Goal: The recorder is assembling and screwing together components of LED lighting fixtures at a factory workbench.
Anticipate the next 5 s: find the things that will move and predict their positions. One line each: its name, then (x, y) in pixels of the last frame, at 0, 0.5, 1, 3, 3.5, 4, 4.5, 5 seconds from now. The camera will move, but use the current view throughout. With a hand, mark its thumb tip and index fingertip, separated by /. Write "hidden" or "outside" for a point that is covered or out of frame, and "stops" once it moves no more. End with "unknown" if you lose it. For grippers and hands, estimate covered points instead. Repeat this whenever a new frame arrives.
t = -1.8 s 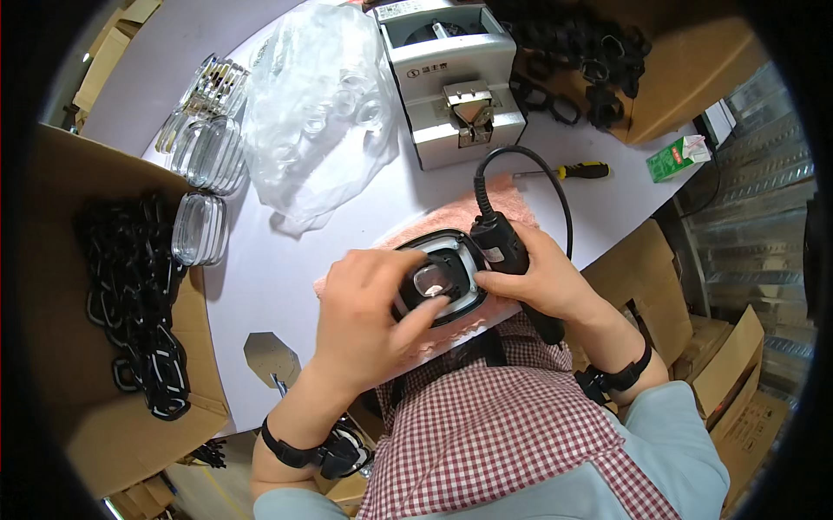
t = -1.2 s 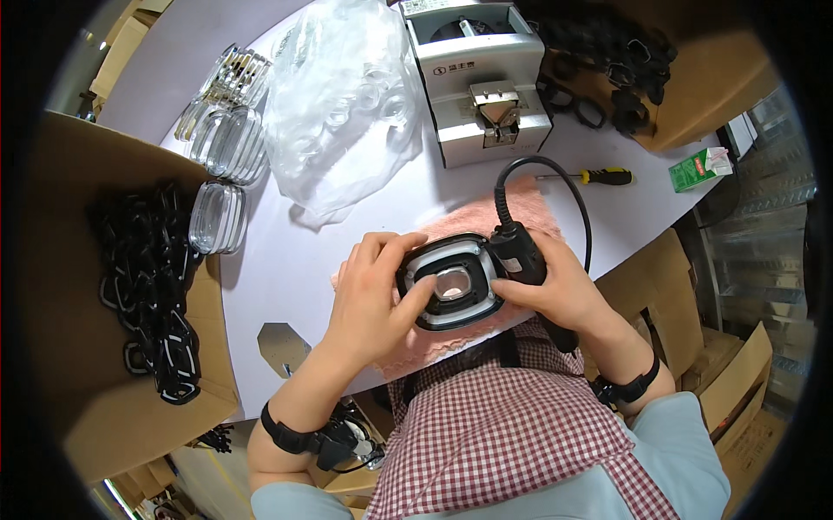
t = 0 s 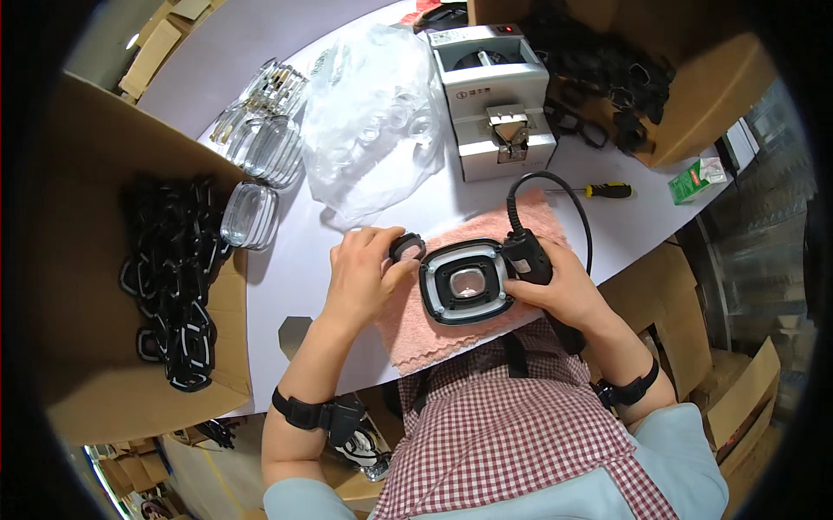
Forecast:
black lamp housing with clear lens: (466, 282) (466, 281) (469, 284) hidden (427, 342) (427, 342) (471, 276) (470, 280)
small black lens retainer ring: (407, 248) (406, 247) (466, 285) hidden hidden (474, 272) (470, 279) (469, 284)
left hand: (409, 264)/(399, 229) (406, 276)/(400, 229) (452, 315)/(456, 266) unknown
right hand: (510, 287)/(517, 259) (510, 285)/(515, 258) (509, 287)/(515, 261) (447, 314)/(423, 272) (404, 358)/(377, 311) (441, 294)/(430, 242) (518, 280)/(524, 255) (515, 282)/(518, 255)

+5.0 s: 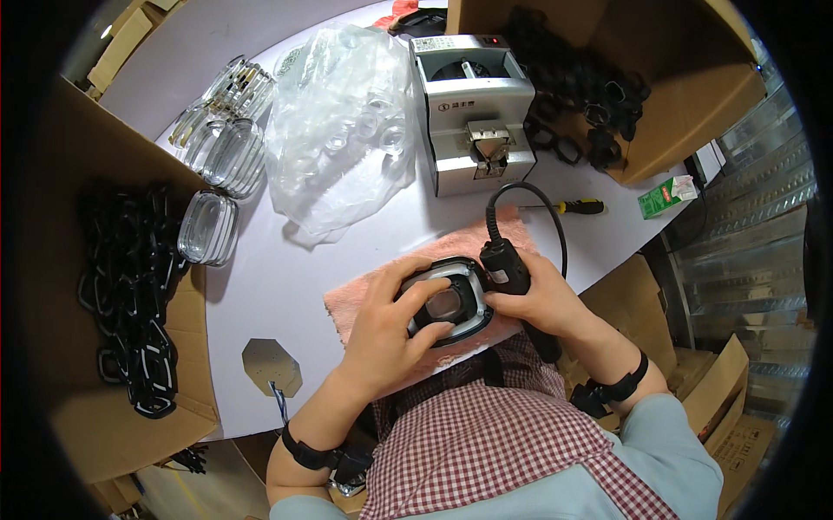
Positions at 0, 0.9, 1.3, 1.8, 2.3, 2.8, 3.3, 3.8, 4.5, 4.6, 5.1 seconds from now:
octagonal LED board with wires: (272, 368) (272, 368) (272, 368) (272, 369) (372, 352) (442, 305) (433, 301) (438, 299) (444, 301) (444, 300) (437, 295)
octagonal LED board with wires: hidden hidden hidden hidden (348, 376) (354, 389) (359, 402) (326, 383) (275, 321) stops
left hand: (444, 330)/(444, 285) (454, 323)/(433, 282) (459, 322)/(430, 278) (270, 376)/(244, 342) (334, 325)/(319, 309) (426, 290)/(418, 273) (416, 330)/(397, 276) (306, 382)/(292, 372) (419, 337)/(462, 255) (417, 336)/(459, 255) (417, 342)/(417, 260)
right hand: (489, 300)/(490, 271) (490, 289)/(487, 257) (490, 290)/(486, 252) (493, 286)/(490, 256) (490, 289)/(488, 265) (489, 293)/(487, 269) (467, 299)/(478, 267) (472, 300)/(476, 265) (469, 300)/(473, 262) (470, 299)/(473, 260) (486, 298)/(482, 272)

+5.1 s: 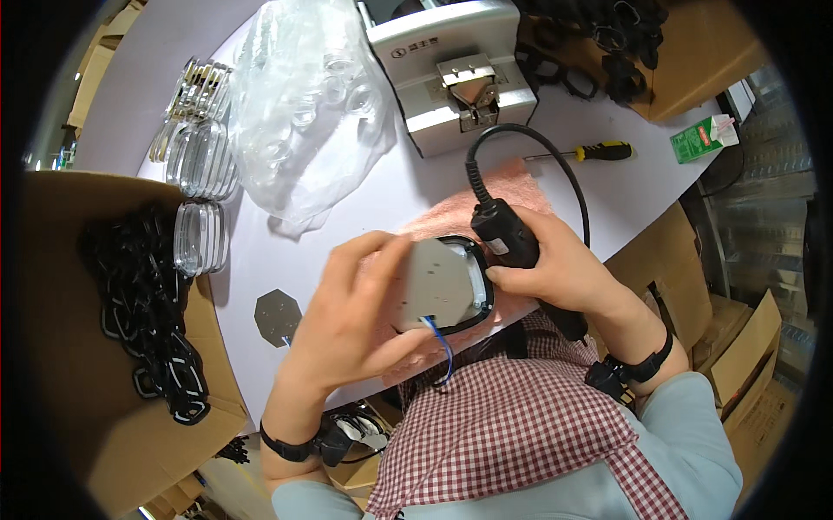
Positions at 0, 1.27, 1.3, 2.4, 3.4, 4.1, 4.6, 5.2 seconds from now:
black electric screwdriver: (523, 263) (517, 257) (515, 257) (661, 13) (509, 220) (414, 208) (359, 180) (313, 126)
octagonal LED board with wires: (431, 283) (432, 297) (434, 297) (435, 287) (419, 296) (420, 294) (427, 308) (434, 299)
left hand: (417, 333)/(401, 244) (427, 344)/(387, 264) (430, 344)/(393, 264) (448, 331)/(416, 257) (450, 321)/(417, 252) (448, 317)/(419, 251) (445, 320)/(413, 244) (412, 318)/(381, 250)
right hand: (493, 276)/(489, 241) (488, 265)/(477, 220) (488, 266)/(477, 220) unknown

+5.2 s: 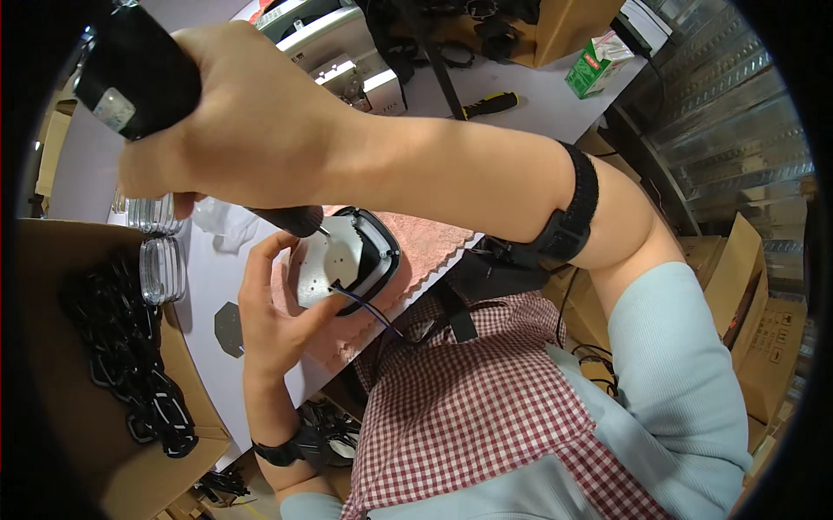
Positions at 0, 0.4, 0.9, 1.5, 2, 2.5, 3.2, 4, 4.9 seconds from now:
black electric screwdriver: (182, 123) (219, 122) (208, 128) outside outside outside (233, 270) (274, 165) (329, 80)
octagonal LED board with wires: (331, 263) (342, 263) (343, 266) (348, 262) (348, 261) (345, 263) (347, 263) (350, 249) (355, 237)
left hand: (333, 297)/(294, 239) (350, 290)/(312, 235) (350, 286)/(314, 230) (363, 302)/(310, 229) (367, 303)/(317, 232) (374, 313)/(307, 234) (381, 303)/(309, 236) (385, 294)/(314, 225) (368, 292)/(332, 241)
right hand: (135, 191)/(151, 161) (173, 184)/(185, 147) (198, 218)/(202, 176) outside outside (249, 51)/(241, 26) (155, 246)/(161, 185) (196, 91)/(201, 85) (272, 17)/(266, 32)

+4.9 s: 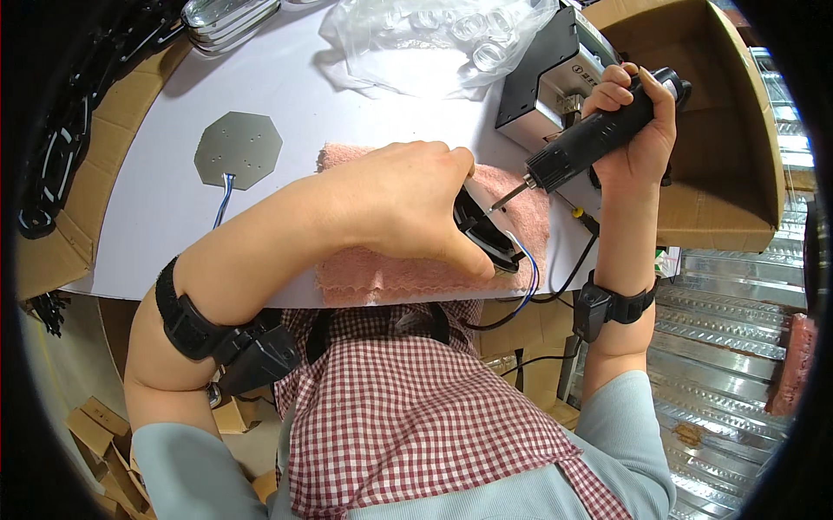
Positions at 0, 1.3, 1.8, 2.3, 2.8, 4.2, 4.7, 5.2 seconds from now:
black electric screwdriver: (605, 130) (642, 308) (645, 227) (328, 35) (290, 22) (459, 171) (504, 215) (524, 262)
black lamp housing with clear lens: (484, 231) (463, 237) (134, 293) (172, 350) hidden hidden hidden hidden
octagonal LED board with wires: (491, 216) (467, 233) (121, 310) (172, 350) hidden hidden hidden hidden
clear square lens cover: hidden hidden (237, 3) (237, 3) (227, 1) (362, 181) (420, 211) (453, 246)
black and white square lamp bezel: hidden hidden (66, 157) (66, 157) (66, 157) (132, 102) (245, 128) (353, 211)
left hand: (470, 267)/(441, 187) (449, 291)/(457, 173) (189, 354)/(107, 277) (186, 346)/(161, 362) (149, 316)/(142, 303) (91, 131)/(98, 133) (174, 167)/(168, 132) (293, 225)/(307, 179)
right hand: (651, 81)/(631, 70) (652, 345)/(673, 267) (679, 198)/(662, 160) (274, 43)/(282, 7) (273, 43)/(266, 15) (410, 164)/(429, 151) (467, 205)/(475, 189) (497, 255)/(496, 240)

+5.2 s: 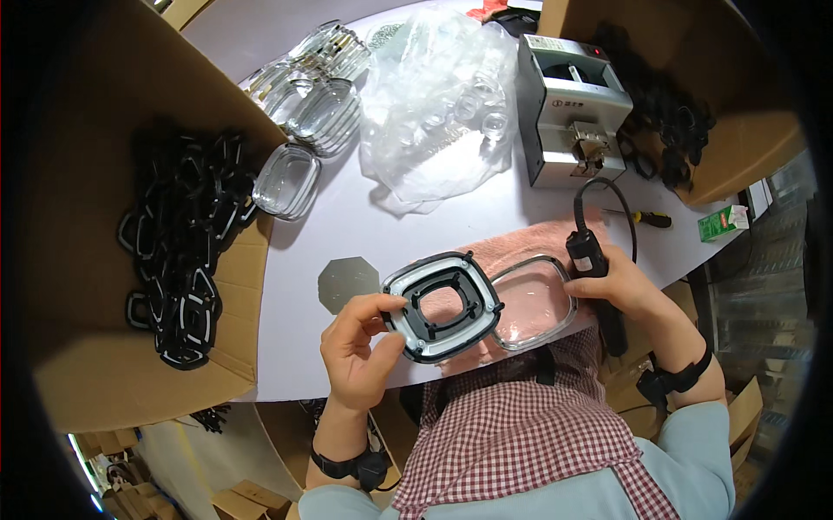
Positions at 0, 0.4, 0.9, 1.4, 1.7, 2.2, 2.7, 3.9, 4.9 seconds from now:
black electric screwdriver: (596, 289) (594, 287) (591, 287) (588, 287) (589, 287) (585, 289) (590, 289) (594, 269) (667, 90)
clear square lens cover: (528, 302) (529, 301) (524, 299) (528, 298) (535, 298) (531, 297) (522, 301) (523, 275) (540, 280)
black and white square lamp bezel: (441, 305) (468, 290) (453, 286) (521, 298) (513, 300) (516, 302) (514, 303) (516, 278) (533, 289)
left hand: (398, 334)/(396, 304) (433, 313)/(424, 296) (457, 254)/(463, 228) (544, 302)/(549, 239) (526, 345)/(518, 253) (527, 330)/(521, 257) (492, 294)/(479, 306) (509, 285)/(492, 253) (541, 315)/(529, 248)
right hand: (569, 293)/(569, 278) (568, 288)/(567, 276) (566, 288)/(565, 274) (563, 289)/(559, 270) (565, 289)/(563, 273) (561, 288)/(564, 277) (562, 288)/(565, 280) (566, 264)/(564, 246) (626, 80)/(626, 59)

